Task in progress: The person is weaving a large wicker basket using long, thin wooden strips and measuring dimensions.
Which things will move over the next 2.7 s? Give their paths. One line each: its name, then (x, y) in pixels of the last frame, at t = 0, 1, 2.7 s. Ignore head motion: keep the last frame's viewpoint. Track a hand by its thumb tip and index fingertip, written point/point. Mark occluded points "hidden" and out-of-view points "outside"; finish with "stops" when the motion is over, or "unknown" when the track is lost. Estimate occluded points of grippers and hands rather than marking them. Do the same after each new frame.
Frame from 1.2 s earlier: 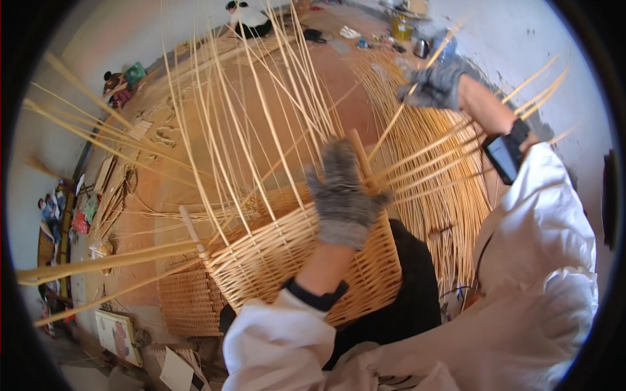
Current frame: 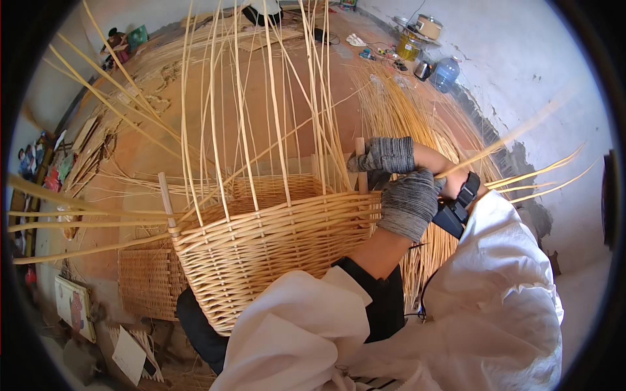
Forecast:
large wicker basket: (274, 249) (278, 259) (266, 263)
left hand: (427, 185)/(418, 184) (215, 235)/(196, 220) (220, 223)/(211, 211)
right hand: (356, 166)/(351, 158) (349, 159)/(347, 144) (283, 141)/(277, 141)

